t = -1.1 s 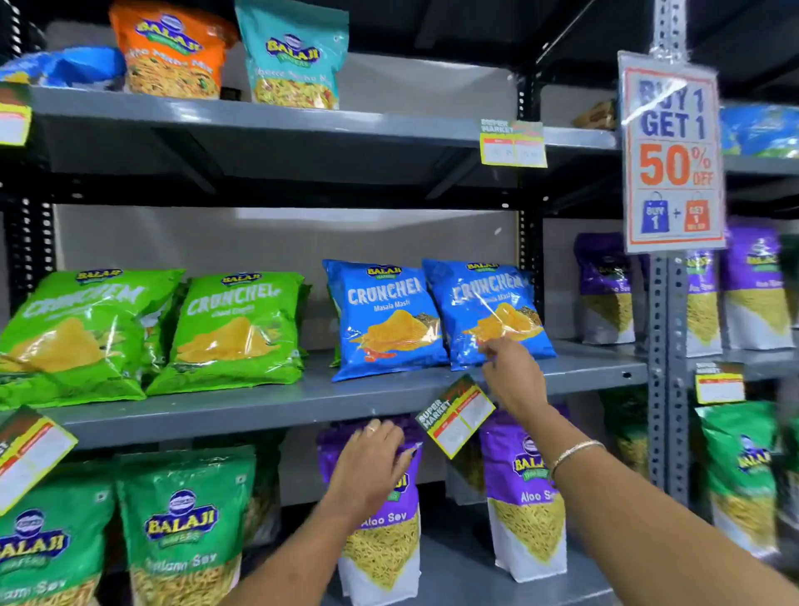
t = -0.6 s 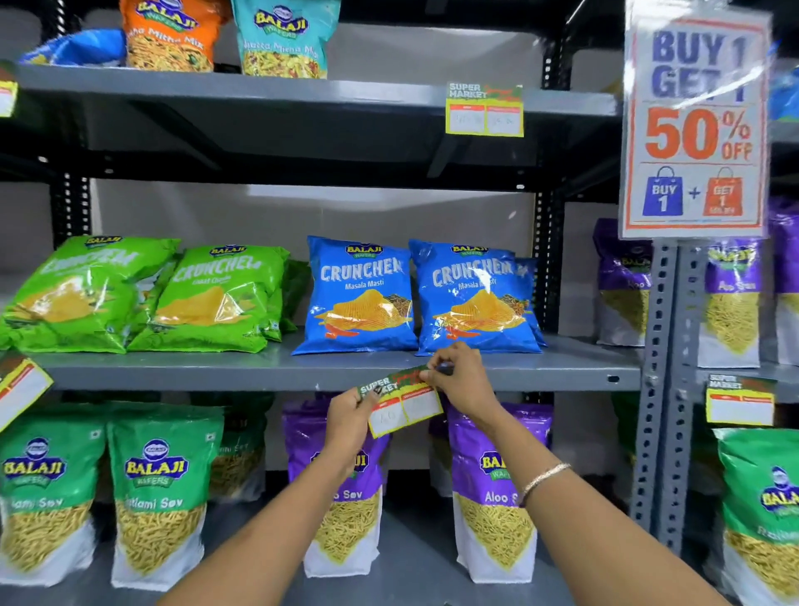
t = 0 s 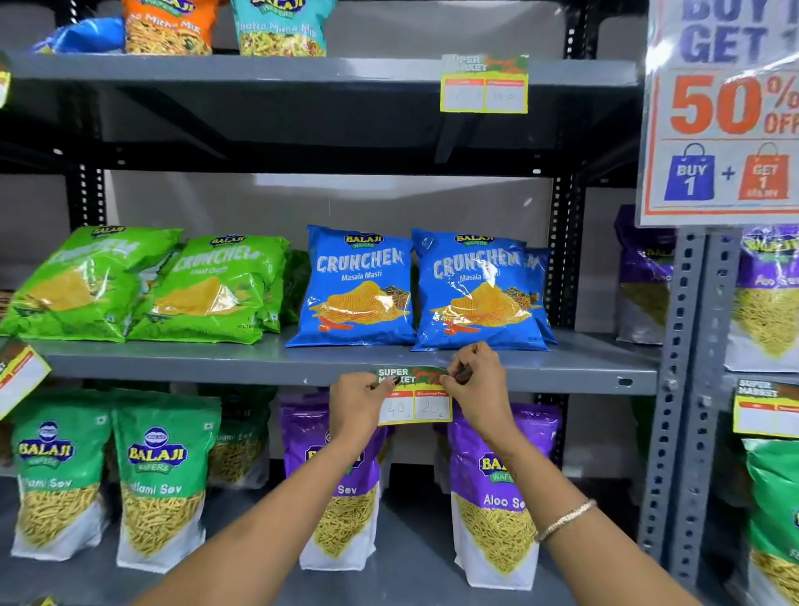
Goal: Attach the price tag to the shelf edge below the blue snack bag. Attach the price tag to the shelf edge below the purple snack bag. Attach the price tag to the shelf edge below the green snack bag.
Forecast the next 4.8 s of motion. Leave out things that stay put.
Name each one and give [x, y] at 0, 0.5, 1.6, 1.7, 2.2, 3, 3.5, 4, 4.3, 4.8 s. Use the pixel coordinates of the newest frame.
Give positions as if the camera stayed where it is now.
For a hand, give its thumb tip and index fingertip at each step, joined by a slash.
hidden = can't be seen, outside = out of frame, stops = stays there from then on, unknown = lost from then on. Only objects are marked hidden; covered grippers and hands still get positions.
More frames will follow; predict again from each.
left hand: [390, 381]/[367, 400] [400, 370]/[373, 333] outside outside outside outside/[414, 574] outside/[415, 559] outside outside outside
right hand: [447, 380]/[452, 376] [421, 369]/[434, 342] [437, 550]/[428, 539] [436, 601]/[428, 587] outside outside/[456, 584] outside outside/[421, 584] outside/[178, 592] [74, 595]/outside

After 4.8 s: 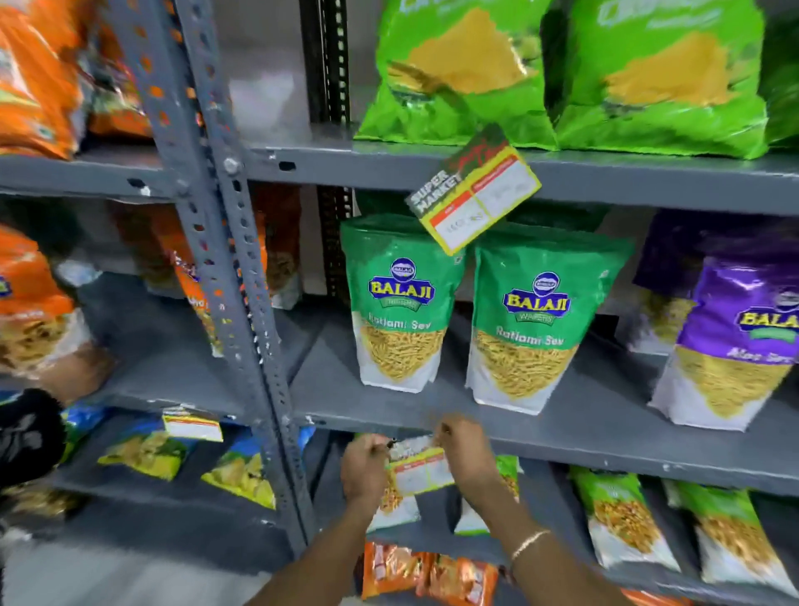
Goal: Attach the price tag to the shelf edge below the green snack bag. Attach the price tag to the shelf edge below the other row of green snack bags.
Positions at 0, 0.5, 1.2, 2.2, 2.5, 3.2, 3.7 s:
yellow and green price tag: [473, 189] [473, 189] [473, 189] [473, 189] [441, 210] [442, 218] [438, 220]
left hand: [387, 441]/[399, 456] [388, 453]/[391, 456] [407, 430]/[394, 394] unknown
right hand: [457, 437]/[453, 454] [461, 451]/[449, 453] [431, 438]/[446, 400] unknown

